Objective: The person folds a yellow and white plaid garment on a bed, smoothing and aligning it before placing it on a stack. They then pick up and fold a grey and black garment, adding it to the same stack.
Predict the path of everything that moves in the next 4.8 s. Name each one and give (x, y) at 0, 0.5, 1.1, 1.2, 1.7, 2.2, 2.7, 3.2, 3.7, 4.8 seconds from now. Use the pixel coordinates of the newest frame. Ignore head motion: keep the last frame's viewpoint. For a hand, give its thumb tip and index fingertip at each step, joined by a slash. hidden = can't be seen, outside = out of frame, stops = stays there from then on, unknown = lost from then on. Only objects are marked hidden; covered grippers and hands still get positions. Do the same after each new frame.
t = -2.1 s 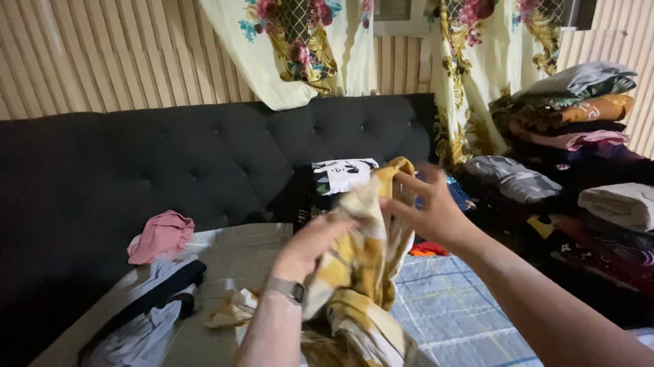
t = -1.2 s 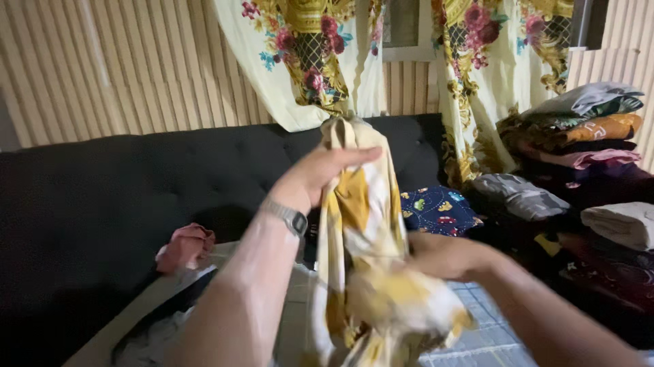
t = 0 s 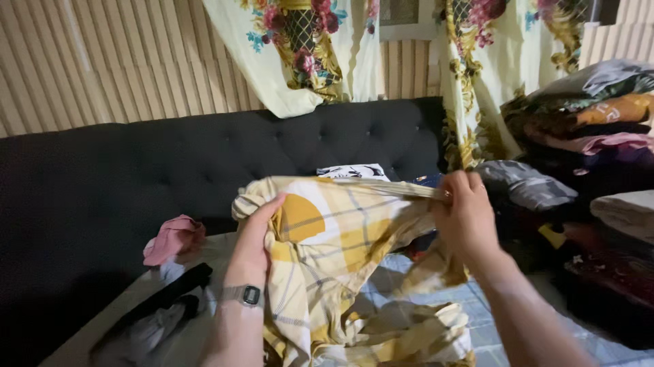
yellow and white plaid garment: (329, 255) (311, 255) (339, 306) (339, 293) (337, 279) (372, 296) (366, 294) (369, 288) (367, 277) (368, 279)
left hand: (279, 196)/(289, 197) (209, 190)/(239, 192) (291, 257)/(294, 257) (282, 238)/(287, 237) (252, 213)/(268, 228) (392, 246)/(375, 207) (358, 253)/(337, 214) (338, 217)/(337, 209) (313, 198)/(313, 194) (330, 194)/(328, 190)
right hand: (436, 207)/(440, 194) (430, 213)/(430, 187) (423, 278)/(419, 274) (433, 272)/(433, 270) (425, 240)/(432, 233) (397, 244)/(398, 236) (428, 237)/(418, 207) (422, 233)/(414, 226) (463, 206)/(449, 213) (433, 230)/(440, 234)

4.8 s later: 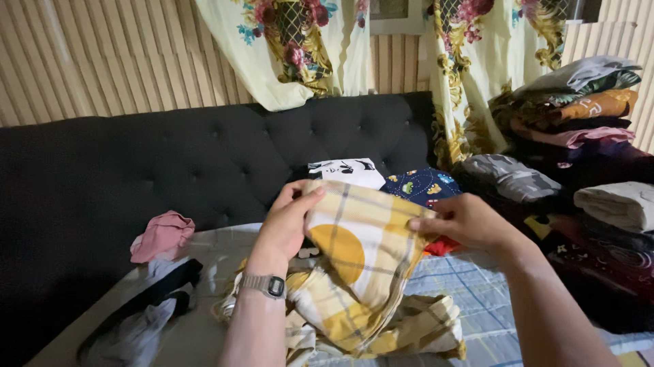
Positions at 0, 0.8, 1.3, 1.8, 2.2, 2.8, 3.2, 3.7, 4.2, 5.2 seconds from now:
yellow and white plaid garment: (358, 275) (360, 274) (368, 255) (357, 279) (364, 262) (347, 267) (359, 257) (375, 241) (385, 254) (373, 267)
left hand: (319, 191)/(317, 186) (308, 187)/(314, 175) (331, 176)/(330, 172) (338, 236)/(338, 231) (318, 203)/(330, 204) (290, 199)/(290, 194) (304, 185)/(320, 186) (345, 160)/(353, 163) (335, 200)/(345, 201) (304, 192)/(309, 199)
right hand: (421, 225)/(428, 230) (435, 222)/(426, 228) (458, 165)/(442, 159) (432, 201)/(426, 214) (438, 187)/(413, 197) (417, 208)/(422, 215) (431, 185)/(415, 192) (455, 139)/(439, 147) (469, 156)/(451, 161) (466, 189)/(458, 201)

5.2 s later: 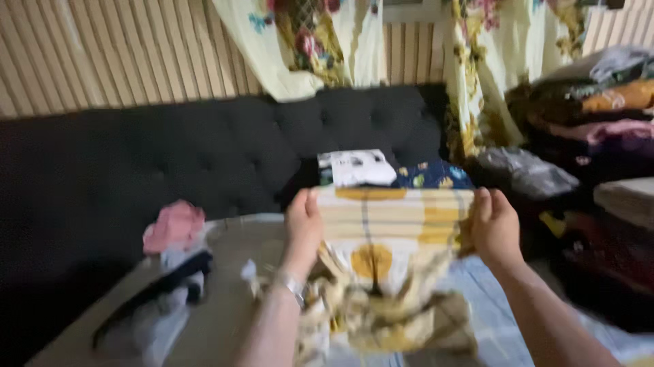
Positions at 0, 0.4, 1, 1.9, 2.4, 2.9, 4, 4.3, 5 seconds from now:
yellow and white plaid garment: (383, 270) (384, 258) (374, 276) (351, 250) (372, 256) (403, 212) (398, 274) (387, 265) (399, 266)
left hand: (314, 191)/(319, 198) (323, 193)/(326, 172) (314, 208)/(322, 212) (348, 140)/(327, 111) (301, 148)/(296, 135) (312, 71)/(320, 87) (304, 205)/(309, 206) (314, 200)/(314, 183) (307, 192)/(311, 195)
right hand: (483, 191)/(474, 204) (471, 192)/(452, 176) (442, 205)/(439, 199) (406, 229)/(411, 266) (461, 194)/(440, 195) (505, 86)/(488, 107) (476, 202)/(462, 216) (442, 208)/(426, 196) (470, 182)/(472, 181)

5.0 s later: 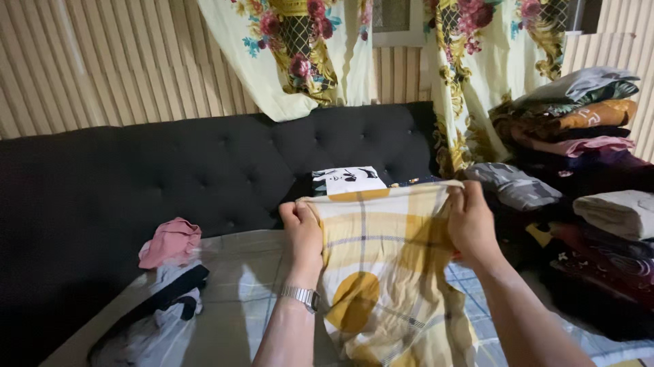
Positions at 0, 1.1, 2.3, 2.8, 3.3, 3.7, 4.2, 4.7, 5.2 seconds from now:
yellow and white plaid garment: (390, 270) (380, 303) (389, 277) (381, 302) (386, 294) (393, 274) (386, 266) (390, 283) (386, 278)
left hand: (302, 201)/(305, 204) (303, 216)/(309, 212) (291, 212)/(289, 218) (311, 226)/(299, 201) (307, 221)/(322, 223) (313, 216)/(323, 219) (289, 189)/(301, 188) (292, 228)/(294, 225) (266, 223)/(260, 218)
right hand: (454, 189)/(457, 187) (431, 233)/(436, 267) (470, 199)/(474, 187) (420, 247)/(409, 247) (424, 230)/(419, 221) (457, 200)/(457, 186) (480, 177)/(478, 199) (447, 219)/(449, 214) (444, 229)/(460, 239)

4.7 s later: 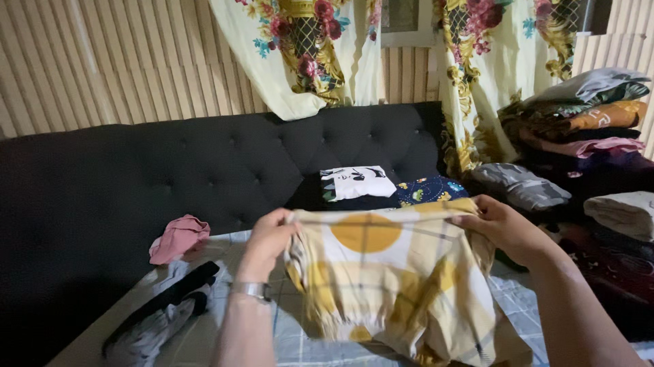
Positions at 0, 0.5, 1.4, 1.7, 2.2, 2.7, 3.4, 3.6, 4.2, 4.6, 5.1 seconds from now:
yellow and white plaid garment: (396, 280) (392, 275) (405, 245) (413, 261) (413, 263) (424, 272) (406, 283) (406, 283) (400, 287) (401, 294) (405, 285)
left hand: (299, 225)/(302, 223) (275, 220)/(268, 215) (314, 206)/(304, 192) (342, 251)/(334, 267) (329, 276)/(327, 276) (325, 240)/(334, 238) (329, 234)/(341, 266) (340, 236)/(360, 250) (328, 217)/(344, 221) (340, 209)/(348, 209) (363, 222)/(369, 223)
right hand: (454, 217)/(456, 213) (451, 228)/(467, 237) (457, 188)/(447, 168) (440, 200)/(434, 193) (450, 193)/(439, 191) (475, 211)/(475, 207) (386, 225)/(385, 226) (387, 226)/(385, 228) (386, 245)/(385, 243) (355, 261)/(348, 261) (370, 322)/(358, 319)

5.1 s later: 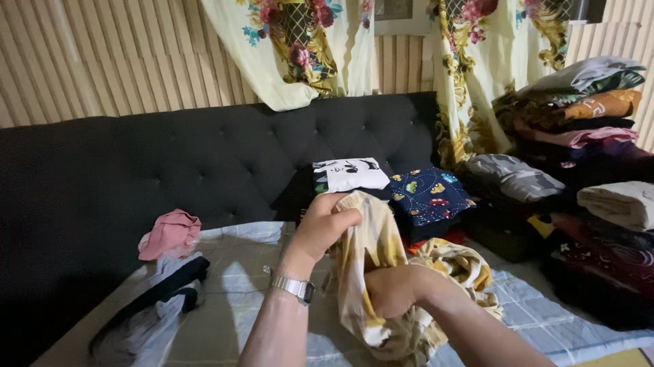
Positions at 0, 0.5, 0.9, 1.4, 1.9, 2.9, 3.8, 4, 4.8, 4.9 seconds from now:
yellow and white plaid garment: (399, 280) (394, 280) (395, 281) (395, 281) (381, 293) (395, 250) (398, 247) (399, 262) (401, 247) (404, 252)
left hand: (356, 216)/(363, 218) (335, 199)/(344, 194) (341, 207)/(349, 202) (351, 212)/(355, 202) (313, 226)/(275, 200) (272, 189)/(281, 188) (297, 201)/(302, 187) (309, 204)/(315, 199) (314, 208)/(285, 179) (316, 214)/(304, 189)
right hand: (363, 318)/(351, 316) (369, 287)/(355, 275) (364, 307)/(361, 307) (370, 333)/(350, 312) (379, 239)/(396, 236) (461, 172)/(452, 176) (443, 205)/(423, 197) (447, 193)/(434, 193) (445, 174)/(430, 175) (459, 169)/(444, 170)

